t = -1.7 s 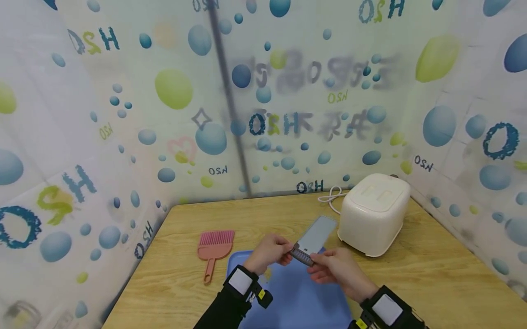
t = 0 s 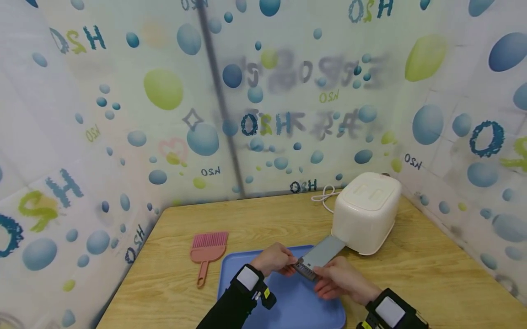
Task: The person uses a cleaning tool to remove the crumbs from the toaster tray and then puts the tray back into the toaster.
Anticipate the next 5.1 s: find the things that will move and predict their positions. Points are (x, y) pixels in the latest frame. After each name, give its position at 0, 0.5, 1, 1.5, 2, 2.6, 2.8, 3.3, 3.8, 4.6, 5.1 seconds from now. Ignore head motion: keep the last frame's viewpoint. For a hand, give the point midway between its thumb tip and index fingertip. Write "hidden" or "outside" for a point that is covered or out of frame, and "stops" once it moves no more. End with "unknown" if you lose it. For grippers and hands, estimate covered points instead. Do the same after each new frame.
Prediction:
grey metal crumb tray: (320, 256) (324, 259) (325, 261) (327, 262) (329, 261) (336, 259) (338, 257) (340, 256) (344, 254) stops
left hand: (304, 264) (305, 265) (307, 268) (308, 268) (310, 267) (320, 264) (322, 262) (328, 258) (334, 254) (339, 240) (340, 239)
right hand: (321, 275) (352, 209) (365, 193) (363, 199) stops

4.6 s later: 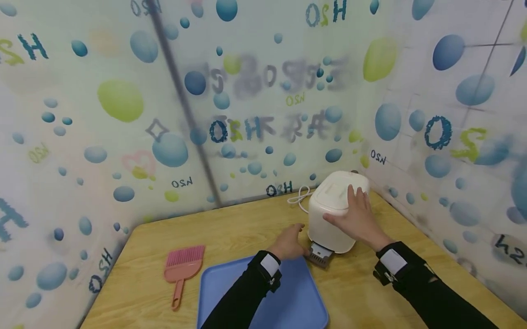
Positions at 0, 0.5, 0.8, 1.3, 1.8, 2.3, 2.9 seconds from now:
right hand: (345, 201) (347, 241) (349, 247) (350, 243) stops

